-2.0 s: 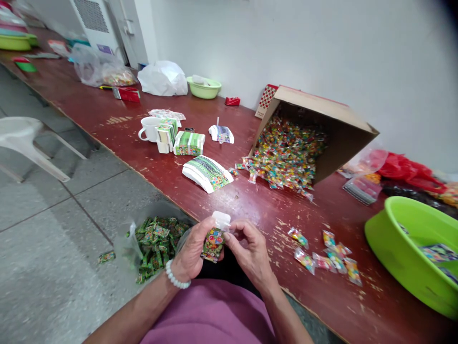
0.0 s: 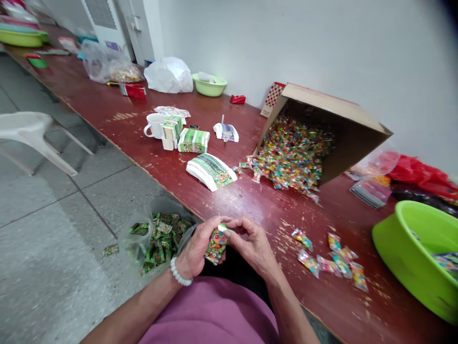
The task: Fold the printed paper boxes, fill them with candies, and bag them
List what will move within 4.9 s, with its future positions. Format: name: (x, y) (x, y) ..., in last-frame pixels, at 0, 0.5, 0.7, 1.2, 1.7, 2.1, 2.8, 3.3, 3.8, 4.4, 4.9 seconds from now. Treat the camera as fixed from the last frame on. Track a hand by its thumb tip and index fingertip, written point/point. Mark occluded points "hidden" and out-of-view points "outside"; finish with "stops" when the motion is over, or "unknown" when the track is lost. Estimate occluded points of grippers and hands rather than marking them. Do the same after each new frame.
green printed paper box: (216, 246) (215, 245) (214, 243) (212, 245) (169, 226) hidden hidden hidden hidden hidden hidden
green printed paper box: (214, 170) (214, 170) (214, 170) (214, 170) (214, 170) (212, 169) (214, 236) (222, 239) (222, 230) (222, 234) (222, 243)
left hand: (221, 219)/(232, 219) (221, 219)/(232, 219) (219, 220)/(228, 218) (219, 221)/(223, 223) (168, 209)/(174, 210) (166, 205)/(167, 201) (209, 238)/(235, 243) (218, 253)/(241, 244) (225, 246)/(229, 260) (224, 242)/(234, 257) (225, 249)/(233, 263)
right hand: (227, 232)/(227, 232) (228, 231)/(223, 233) (210, 256)/(218, 228) (212, 255)/(211, 223) (226, 186)/(233, 176) (223, 178)/(234, 177) (225, 210)/(227, 212) (234, 212)/(233, 209) (228, 237)/(224, 231) (229, 235)/(227, 224) (232, 235)/(238, 240)

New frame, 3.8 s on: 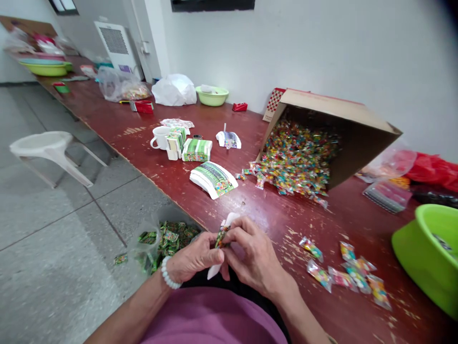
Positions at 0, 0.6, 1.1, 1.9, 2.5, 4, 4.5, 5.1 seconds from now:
green printed paper box: (221, 241) (222, 245) (221, 254) (225, 243) (233, 240) (221, 249) (221, 252) (219, 253)
left hand: (223, 258)/(230, 273) (223, 254)/(235, 269) (223, 261)/(234, 276) (241, 247)/(239, 251) (235, 239)/(224, 217) (224, 222)/(240, 231) (226, 227)/(238, 229) (226, 226)/(235, 226)
right hand: (228, 247)/(224, 242) (229, 245)/(227, 235) (232, 246)/(238, 251) (237, 236)/(239, 222) (242, 231)/(247, 224) (228, 235)/(226, 235) (227, 232)/(228, 237) (229, 238)/(222, 237)

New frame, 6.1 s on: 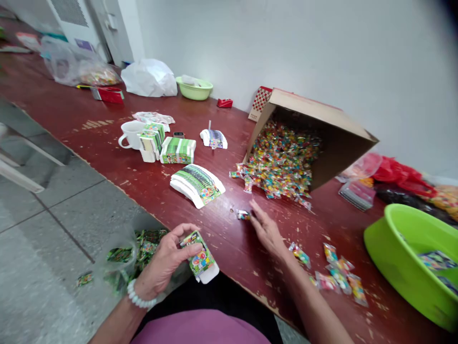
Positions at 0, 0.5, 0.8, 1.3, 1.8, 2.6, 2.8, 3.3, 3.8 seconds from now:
green printed paper box: (198, 255) (194, 294) (190, 285) (204, 251) (198, 257) (208, 281) stops
small wrapped candy packet: (242, 214) (245, 220) (246, 227) (227, 262) (236, 255) hidden hidden hidden hidden
left hand: (204, 244)/(197, 232) (188, 299)/(196, 287) (195, 293)/(193, 282) (223, 253)/(215, 240) (215, 254)/(211, 244) (212, 248)/(224, 257) (216, 255)/(223, 256) (214, 253)/(220, 252) (209, 243)/(228, 244)
right hand: (252, 218)/(248, 205) (241, 220)/(246, 220) (242, 227)/(242, 224) (228, 266)/(226, 252) (242, 249)/(240, 243) (227, 267)/(221, 264) (221, 267)/(224, 251) (219, 267)/(220, 270) (220, 267)/(220, 268)

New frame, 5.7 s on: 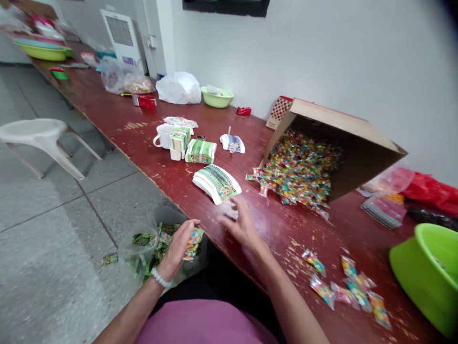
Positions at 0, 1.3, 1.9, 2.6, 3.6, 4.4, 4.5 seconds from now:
green printed paper box: (219, 182) (228, 261) (222, 249) (227, 244) (224, 258) stops
left hand: (195, 223)/(201, 221) (229, 268)/(251, 267) (240, 259)/(239, 258) (229, 244)/(225, 220) (226, 229)/(239, 230) (230, 232)/(240, 234) (233, 233)/(238, 231)
right hand: (220, 217)/(228, 197) (241, 227)/(238, 228) (233, 246)/(228, 243) (238, 234)/(235, 225) (238, 240)/(238, 244) (233, 250)/(228, 248) (233, 242)/(228, 239)

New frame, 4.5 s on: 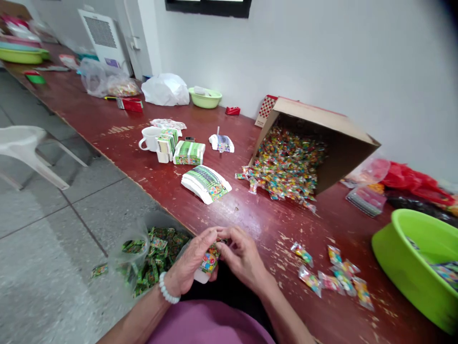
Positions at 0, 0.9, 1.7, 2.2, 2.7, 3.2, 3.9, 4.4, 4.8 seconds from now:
green printed paper box: (208, 260) (202, 230) (221, 259) (211, 257) (210, 258) (210, 260) (210, 263) (203, 256) (185, 244)
small wrapped candy packet: (253, 187) (247, 200) (228, 240) hidden hidden hidden hidden hidden hidden
left hand: (219, 233)/(226, 231) (202, 222)/(194, 216) (228, 264)/(230, 248) (215, 231)/(226, 235) (211, 231)/(223, 236) (209, 227)/(229, 232) (218, 234)/(228, 235) (211, 232)/(220, 230) (189, 224)/(194, 220)
right hand: (219, 241)/(214, 239) (249, 201)/(250, 202) (232, 235)/(228, 228) (220, 244)/(217, 242) (221, 242)/(223, 231) (217, 242)/(217, 243) (219, 243)/(219, 248) (203, 273)/(206, 234) (189, 254)/(197, 214)

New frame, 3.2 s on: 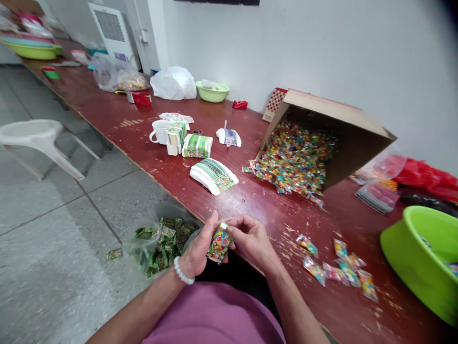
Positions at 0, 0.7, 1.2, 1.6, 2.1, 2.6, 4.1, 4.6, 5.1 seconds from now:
green printed paper box: (219, 244) (218, 246) (212, 241) (195, 229) hidden hidden hidden hidden hidden
green printed paper box: (216, 174) (216, 174) (216, 174) (216, 174) (215, 174) (215, 224) (230, 247) (235, 249) (234, 245)
left hand: (218, 214)/(237, 221) (226, 221)/(235, 223) (220, 219)/(228, 218) (199, 211)/(203, 208) (176, 207)/(174, 199) (213, 216)/(231, 225) (234, 256)/(240, 264) (238, 263)/(240, 266) (244, 265)/(241, 264)
right hand: (225, 227)/(225, 229) (227, 229)/(227, 234) (211, 256)/(214, 220) (199, 238)/(206, 203) (223, 184)/(233, 181) (230, 205)/(231, 205) (240, 242)/(238, 238) (240, 246)/(243, 251) (243, 242)/(245, 241)

